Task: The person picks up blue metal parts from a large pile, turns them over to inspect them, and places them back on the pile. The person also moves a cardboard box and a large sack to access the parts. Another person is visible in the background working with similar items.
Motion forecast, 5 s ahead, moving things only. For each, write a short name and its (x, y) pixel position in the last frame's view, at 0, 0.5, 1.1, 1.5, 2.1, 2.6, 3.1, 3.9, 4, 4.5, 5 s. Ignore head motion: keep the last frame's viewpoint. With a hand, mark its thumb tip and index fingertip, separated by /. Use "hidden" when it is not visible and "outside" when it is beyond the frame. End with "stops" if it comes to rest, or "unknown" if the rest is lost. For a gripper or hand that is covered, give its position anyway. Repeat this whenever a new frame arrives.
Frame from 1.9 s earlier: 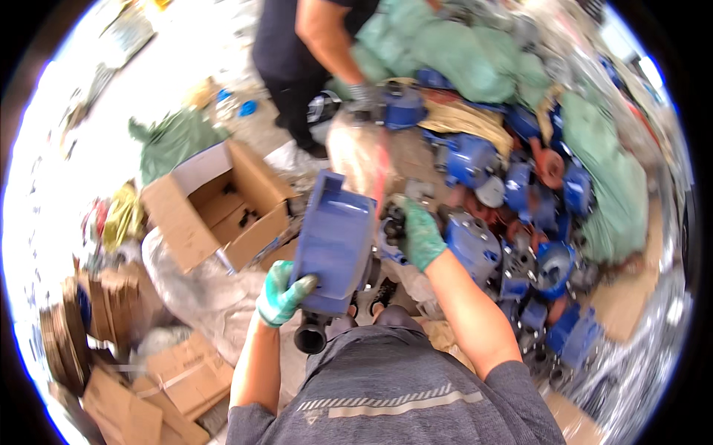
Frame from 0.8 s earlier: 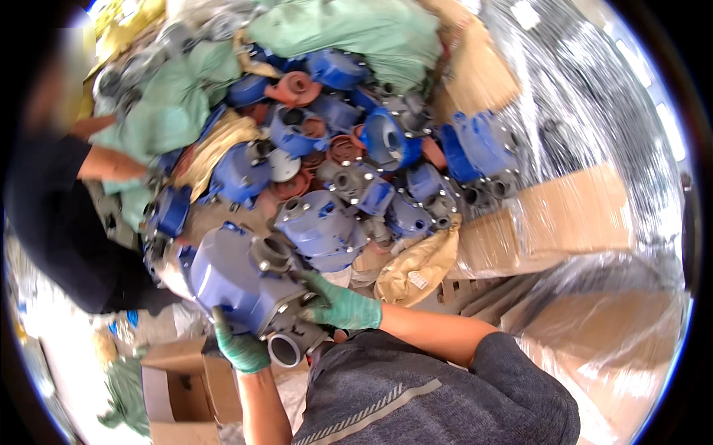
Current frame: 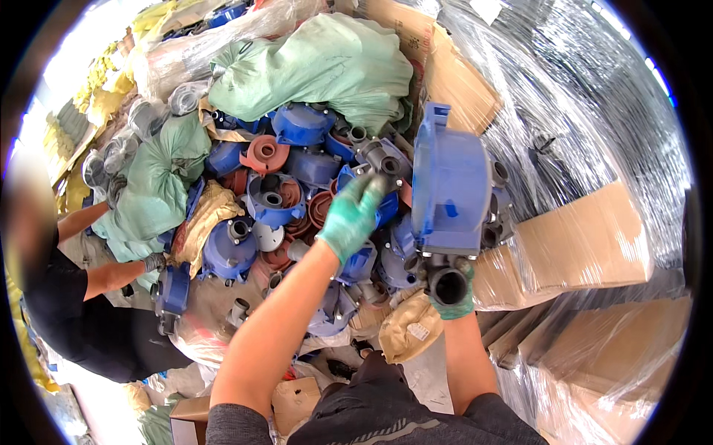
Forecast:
blue pump housing with gray pipe fitting: (451, 191) (441, 188) (354, 205) (369, 203) stops
small bright blue pump housing with gray fitting: (381, 191) (368, 212) (317, 227) (330, 212) (323, 214) stops
blue pump housing with gray elbow fitting: (388, 148) (388, 148) (388, 148) (388, 148) (380, 160) (371, 140) (330, 112) (260, 391) (247, 406) (272, 426) (353, 420)
left hand: (384, 183)/(379, 172) (374, 186)/(371, 167) (315, 237)/(302, 210) (316, 227)/(297, 194) (282, 259)/(269, 233) (259, 403)/(256, 396) (246, 333)/(248, 319) (271, 414)/(266, 401) (286, 413)/(272, 402) (285, 421)/(277, 413) (342, 419)/(325, 414)
right hand: (464, 261)/(437, 247) (464, 254)/(435, 242) (377, 237)/(378, 228) (387, 240)/(388, 241) (389, 147)/(396, 140) (388, 125)/(398, 133) (398, 72)/(385, 73) (310, 253)/(327, 270) (286, 280)/(329, 273) (328, 306)/(319, 293) (403, 307)/(402, 301)

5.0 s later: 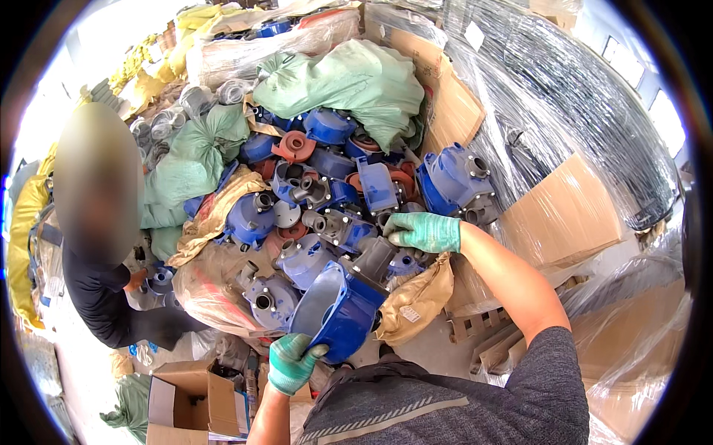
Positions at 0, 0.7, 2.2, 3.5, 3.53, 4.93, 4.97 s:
blue pump housing with gray elbow fitting: (340, 308) (374, 312) (370, 318) (284, 427) (284, 426) (299, 318) (302, 309)
left hand: (329, 349)/(313, 346) (371, 349)/(352, 352) (362, 357)/(343, 358) (287, 441)/(295, 444) (284, 438)/(292, 440) (287, 353)/(300, 362) (288, 347)/(301, 351)
right hand: (393, 241)/(393, 241) (415, 238)/(412, 237) (404, 242)/(400, 245) (177, 395)/(170, 394) (178, 393)/(172, 391) (416, 351)/(409, 340) (424, 342)/(417, 332)

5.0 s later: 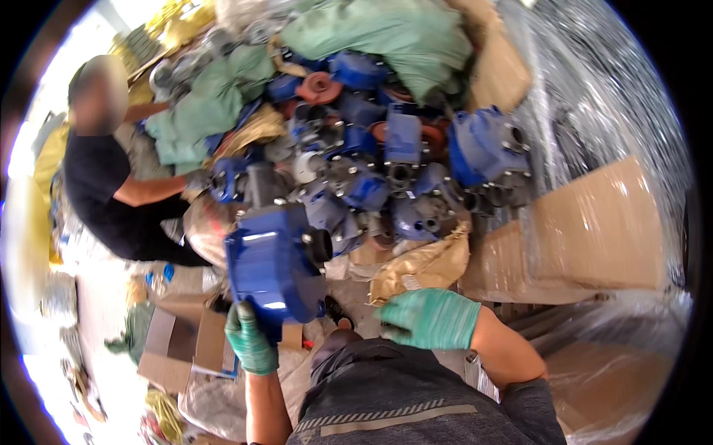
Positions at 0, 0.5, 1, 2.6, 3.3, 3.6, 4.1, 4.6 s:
blue pump housing with gray elbow fitting: (274, 261) (365, 101) (441, 82) (450, 111) stops
large round blue pump housing with dark ports: (358, 69) (358, 69) (358, 69) (355, 73) (347, 37) (297, 81) (382, 203) (328, 253)
left hand: (244, 300)/(262, 306) (319, 96)/(337, 101) (442, 70)/(440, 77) (335, 72)/(340, 78) (283, 54)/(294, 48) (229, 115)/(242, 94) (255, 248)/(264, 189) (230, 283)/(264, 236)
right hand: (389, 333)/(387, 317) (631, 185)/(640, 159) (635, 212)/(641, 168) (636, 212)/(647, 179) (634, 209)/(638, 167) (554, 135)/(553, 125) (490, 228)/(491, 207) (466, 249)/(462, 229)

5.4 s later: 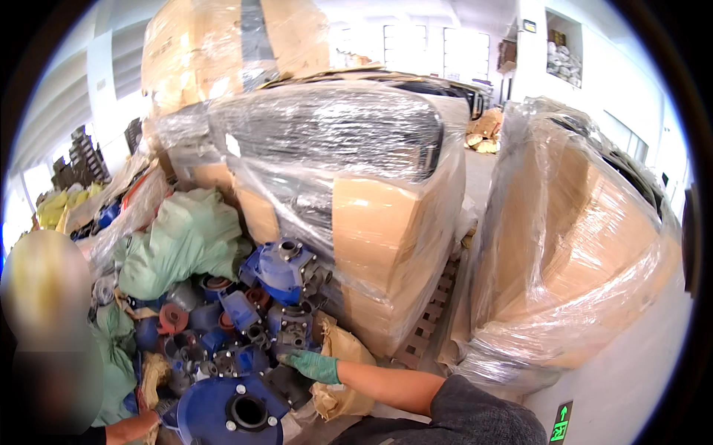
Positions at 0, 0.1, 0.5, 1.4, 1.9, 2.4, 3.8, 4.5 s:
large round blue pump housing with dark ports: (231, 414) (231, 426) (226, 441) outside outside outside outside outside
right hand: (286, 360)/(280, 362) (286, 368)/(278, 364) (283, 373)/(274, 372) (271, 376)/(269, 379) (276, 381)/(265, 378) (268, 372)/(262, 379) outside outside

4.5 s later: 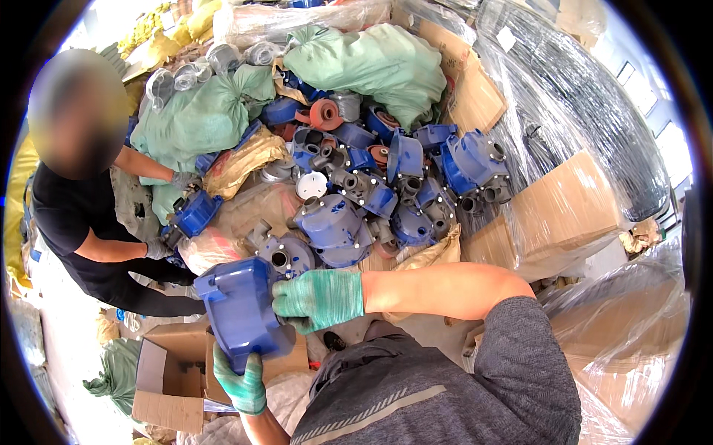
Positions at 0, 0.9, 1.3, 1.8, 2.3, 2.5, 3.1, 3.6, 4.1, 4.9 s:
large round blue pump housing with dark ports: (245, 308) (236, 318) (257, 390) (242, 365) (242, 332) (236, 328) (245, 318) (259, 318) (278, 288) (252, 278)
left hand: (254, 354)/(231, 332) (259, 342)/(244, 344) (277, 398)/(267, 402) (270, 370)/(258, 375) (269, 350)/(253, 350) (263, 352)/(246, 351) (257, 367)/(243, 361) (271, 367)/(248, 355) (292, 350)/(262, 338) (265, 312)/(246, 316)
right hand: (299, 325)/(281, 314) (273, 265)/(277, 283) (190, 314)/(198, 318) (240, 326)/(267, 338) (258, 297)/(268, 319) (261, 302)/(271, 318) (286, 326)/(304, 336) (306, 348)/(312, 350) (335, 334)/(343, 337) (299, 293)/(302, 287)

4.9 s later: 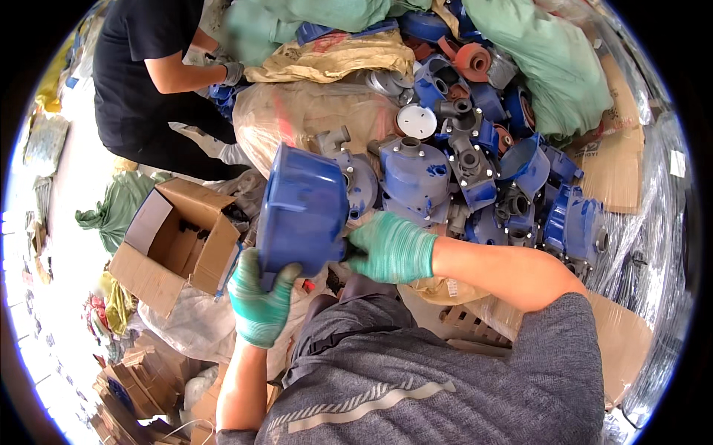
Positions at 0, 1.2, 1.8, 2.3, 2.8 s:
large round blue pump housing with dark ports: (304, 214) (238, 226) (212, 229) (230, 242) (233, 245)
left hand: (300, 268)/(275, 260) (267, 285)/(248, 292) (243, 285)/(222, 282) (213, 267)/(217, 255) (230, 272)/(231, 271)
right hand: (349, 263)/(356, 251) (289, 219)/(289, 244) (282, 218)/(282, 243) (275, 231)/(273, 221) (280, 251)/(277, 222)

